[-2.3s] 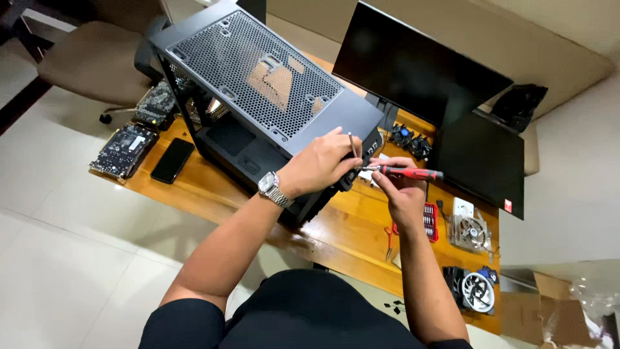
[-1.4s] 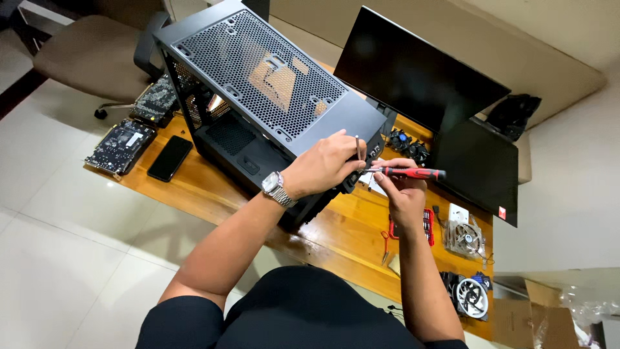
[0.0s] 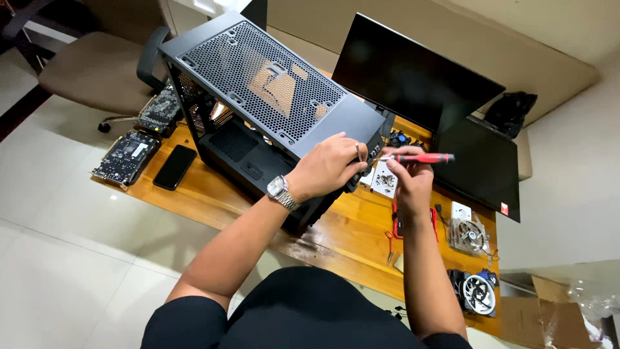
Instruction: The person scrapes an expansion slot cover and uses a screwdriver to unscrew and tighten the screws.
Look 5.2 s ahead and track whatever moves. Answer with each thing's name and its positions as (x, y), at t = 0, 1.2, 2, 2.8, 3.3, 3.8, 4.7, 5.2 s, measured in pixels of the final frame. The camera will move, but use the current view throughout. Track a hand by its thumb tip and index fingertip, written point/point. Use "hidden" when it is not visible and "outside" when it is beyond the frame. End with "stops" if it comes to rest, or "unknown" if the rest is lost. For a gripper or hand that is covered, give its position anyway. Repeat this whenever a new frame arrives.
red and black screwdriver: (419, 158) (380, 128) (383, 129) (385, 127) (384, 127) (383, 127) (390, 131) (391, 134)
thin silver metal tool: (359, 154) (355, 208) (356, 198) (355, 197) (354, 197) (355, 196) stops
left hand: (364, 164)/(365, 155) (369, 183)/(368, 181) (371, 182)/(368, 178) (369, 180)/(367, 177) stops
right hand: (387, 159)/(392, 153) (365, 159)/(365, 149) (366, 160)/(365, 150) (367, 158)/(366, 148) (366, 157)/(365, 148) (366, 157)/(365, 148) (370, 157)/(371, 148) (370, 160)/(373, 151)

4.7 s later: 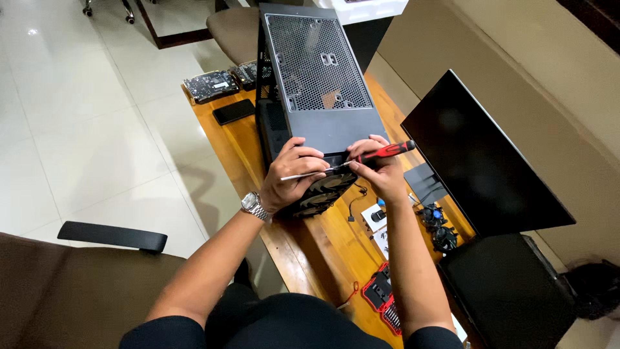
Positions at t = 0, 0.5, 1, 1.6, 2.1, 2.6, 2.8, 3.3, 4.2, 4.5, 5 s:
red and black screwdriver: (381, 153) (379, 155) (373, 166) (377, 163) (378, 162) (379, 160) (387, 157) (371, 275) (340, 223) (402, 199) (383, 131)
thin silver metal tool: (304, 174) (307, 175) (307, 179) (307, 178) (306, 178) (307, 177) (306, 176) (303, 170) (360, 148) (339, 153) (286, 143)
left hand: (328, 173)/(327, 170) (329, 172)/(326, 170) (330, 174)/(329, 170) (328, 174)/(330, 169) (327, 174)/(329, 169) (327, 173)/(330, 169) (327, 173)/(329, 169) (323, 167)/(328, 163) (349, 158)/(346, 156) (340, 154)/(337, 157) (321, 147)/(326, 145)
right hand: (347, 164)/(355, 158) (345, 166)/(354, 161) (344, 171)/(349, 163) (344, 168)/(351, 163) (345, 167)/(352, 162) (346, 165)/(352, 162) (354, 162)/(361, 158) (357, 263)/(354, 262) (327, 198)/(336, 196) (372, 188)/(374, 186) (358, 141)/(361, 143)

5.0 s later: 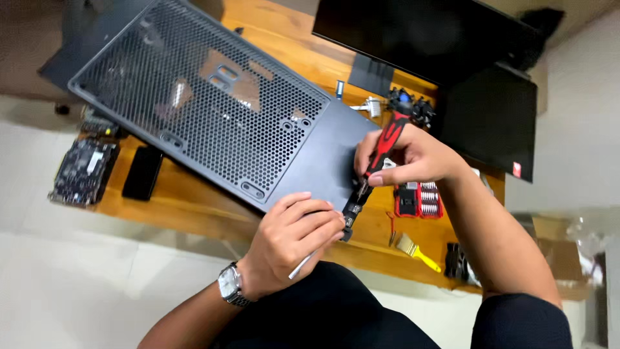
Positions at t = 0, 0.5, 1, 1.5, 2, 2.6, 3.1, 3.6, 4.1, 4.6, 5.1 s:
red and black screwdriver: (384, 146) (372, 153) (368, 158) (365, 163) stops
thin silver metal tool: (303, 263) (316, 267) (319, 273) (319, 275) stops
left hand: (340, 229)/(343, 223) (337, 238)/(347, 230) (334, 226)/(340, 228) (335, 226)/(336, 230) stops
right hand: (367, 181)/(366, 176) (364, 189)/(356, 186) (358, 191)/(355, 186) (357, 197)/(352, 190) stops

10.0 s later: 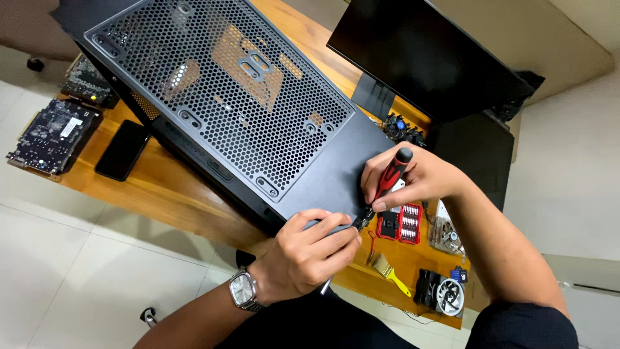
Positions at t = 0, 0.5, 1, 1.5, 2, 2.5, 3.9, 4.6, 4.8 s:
red and black screwdriver: (388, 178) (390, 177) (391, 174) (389, 176) (440, 149) (370, 214) (396, 184) (385, 190) (381, 192)
thin silver metal tool: (326, 285) (326, 285) (327, 285) (327, 284) (329, 277) (342, 256) (332, 286) (330, 312) (330, 311)
left hand: (350, 240)/(354, 242) (350, 240)/(354, 242) (350, 242)/(356, 242) (348, 238)/(354, 243) (354, 239)/(358, 242) (372, 241)/(374, 241) (362, 256)/(362, 253) (352, 262)/(357, 258) (352, 258)/(356, 257)
right hand: (373, 211)/(370, 204) (372, 210)/(369, 206) (373, 207)/(374, 203) (370, 209)/(372, 205) (427, 156)/(417, 156) (366, 216)/(364, 209) (385, 216)/(375, 205) (377, 220)/(376, 212) (373, 221)/(374, 214)

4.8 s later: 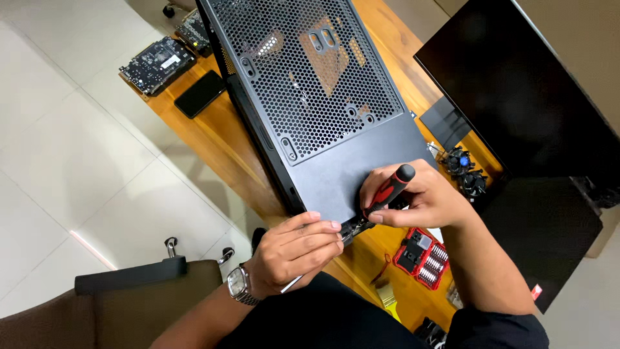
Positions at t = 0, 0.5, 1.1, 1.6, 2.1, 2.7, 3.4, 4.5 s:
red and black screwdriver: (387, 192) (390, 192) (391, 191) (391, 193) (393, 191) (437, 218) (408, 251) (339, 264)
thin silver metal tool: (294, 282) (292, 282) (288, 276) (291, 279) (294, 275) (307, 263) (353, 218) (388, 215)
left hand: (336, 246)/(340, 246) (332, 248)/(341, 246) (335, 248)/(339, 250) (336, 248)/(337, 249) (340, 246)/(341, 246) (342, 248)/(342, 248) (369, 227)/(372, 225) (381, 221)/(385, 223)
right hand: (368, 217)/(372, 211) (369, 216)/(372, 211) (373, 215)/(376, 210) (372, 218)/(373, 213) (373, 216)/(376, 211) (443, 228)/(426, 218) (392, 248)/(398, 238) (355, 234)/(365, 234)

